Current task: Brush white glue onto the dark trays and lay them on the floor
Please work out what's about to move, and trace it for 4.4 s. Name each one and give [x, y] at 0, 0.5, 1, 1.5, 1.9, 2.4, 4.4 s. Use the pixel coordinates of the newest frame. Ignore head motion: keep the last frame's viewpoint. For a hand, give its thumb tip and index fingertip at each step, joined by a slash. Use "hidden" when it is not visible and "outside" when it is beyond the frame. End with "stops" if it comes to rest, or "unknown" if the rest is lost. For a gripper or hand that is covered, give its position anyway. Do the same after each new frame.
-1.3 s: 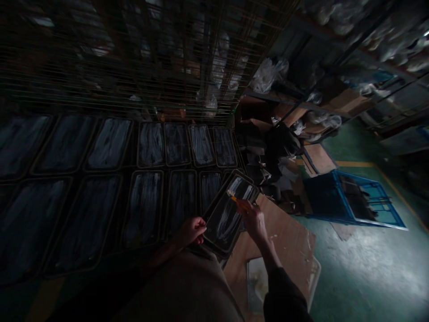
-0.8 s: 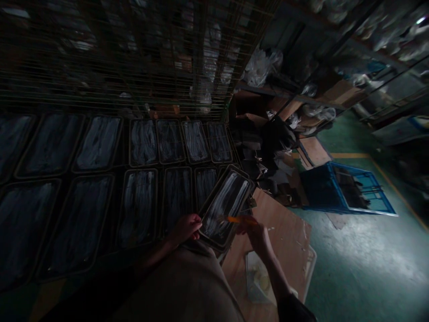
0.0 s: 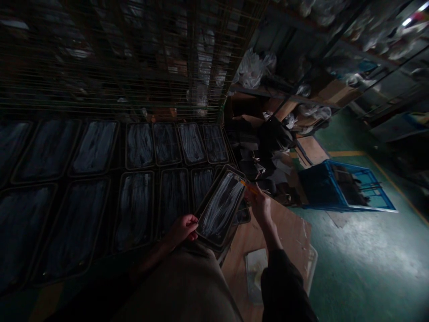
orange-handled glue brush: [250, 189] [230, 230] [243, 230] [231, 247] [232, 227] [249, 199] [250, 201]
dark rectangular tray: [222, 205] [224, 205] [224, 206] [225, 205] [225, 206] [224, 206] [135, 143]
left hand: [200, 224]/[197, 223] [201, 225]/[198, 223] [201, 224]/[198, 223] [203, 224]/[198, 223] [202, 224]/[199, 223] [203, 223]/[199, 221] [141, 179]/[139, 177]
right hand: [249, 192]/[245, 188] [238, 238]/[232, 234] [252, 234]/[246, 229] [237, 249]/[231, 245] [238, 230]/[233, 227] [251, 204]/[249, 199] [252, 208]/[252, 202]

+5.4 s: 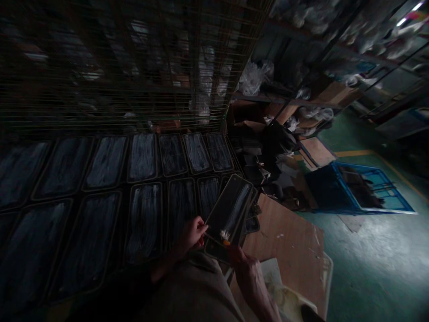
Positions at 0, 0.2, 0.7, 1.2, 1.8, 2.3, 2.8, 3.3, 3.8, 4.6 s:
orange-handled glue brush: [229, 245] [228, 237] [246, 187] [226, 235] [250, 196] [254, 207] [253, 203] [251, 200] [228, 240] [268, 201]
right hand: [235, 256]/[227, 251] [233, 240]/[227, 237] [248, 192]/[244, 187] [233, 235]/[227, 234] [249, 201]/[244, 197] [258, 214]/[254, 210] unknown

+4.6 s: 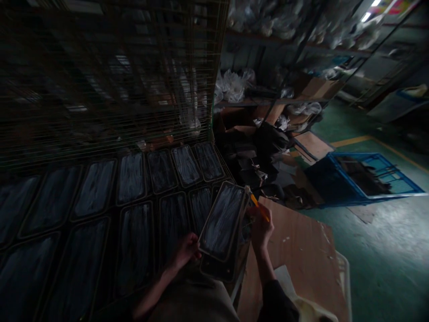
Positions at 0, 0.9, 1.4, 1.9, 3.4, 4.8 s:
orange-handled glue brush: [257, 206] hidden hidden [285, 271] outside hidden
dark rectangular tray: [223, 221] [220, 212] [160, 170] stops
left hand: [204, 242]/[197, 245] [192, 220]/[198, 212] [151, 184]/[148, 182] [155, 199]/[149, 198] [209, 269]/[194, 271] [207, 258]/[198, 260]

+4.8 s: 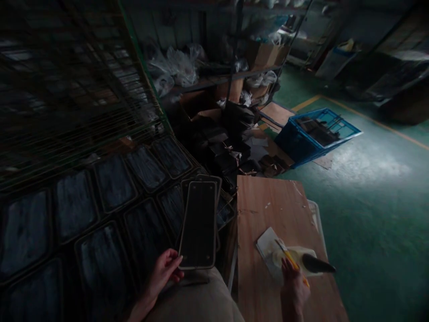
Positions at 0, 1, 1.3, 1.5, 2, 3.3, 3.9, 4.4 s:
orange-handled glue brush: hidden [209, 190] [209, 219] [203, 252] [200, 194] [205, 189] [212, 208] hidden

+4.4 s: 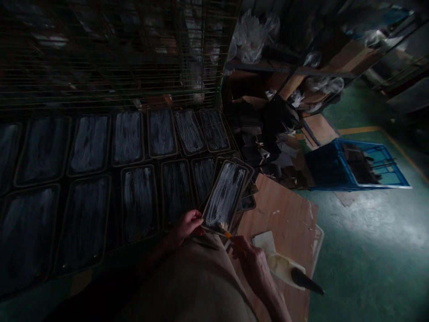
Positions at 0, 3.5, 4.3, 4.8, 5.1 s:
orange-handled glue brush: hidden [271, 203] [260, 180] [251, 175] [244, 166]
dark rectangular tray: [225, 197] [189, 129] stops
left hand: [206, 219]/[201, 218] [189, 148]/[185, 145] [207, 204]/[202, 207] [206, 204]/[198, 207] [207, 205]/[198, 208]

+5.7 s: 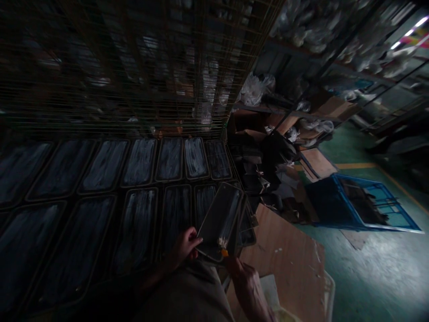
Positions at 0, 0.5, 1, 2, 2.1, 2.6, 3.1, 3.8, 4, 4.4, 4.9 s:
orange-handled glue brush: [226, 253] [236, 221] [234, 204] [225, 234] [221, 236] [241, 193] [220, 232] [225, 231] [229, 236] [241, 252] [253, 207]
right hand: [232, 268]/[224, 265] [240, 221]/[236, 221] [237, 212]/[232, 207] [233, 231]/[228, 233] [228, 232]/[224, 235] [245, 193]/[242, 191] [226, 243]/[218, 239] [230, 240]/[223, 235] unknown

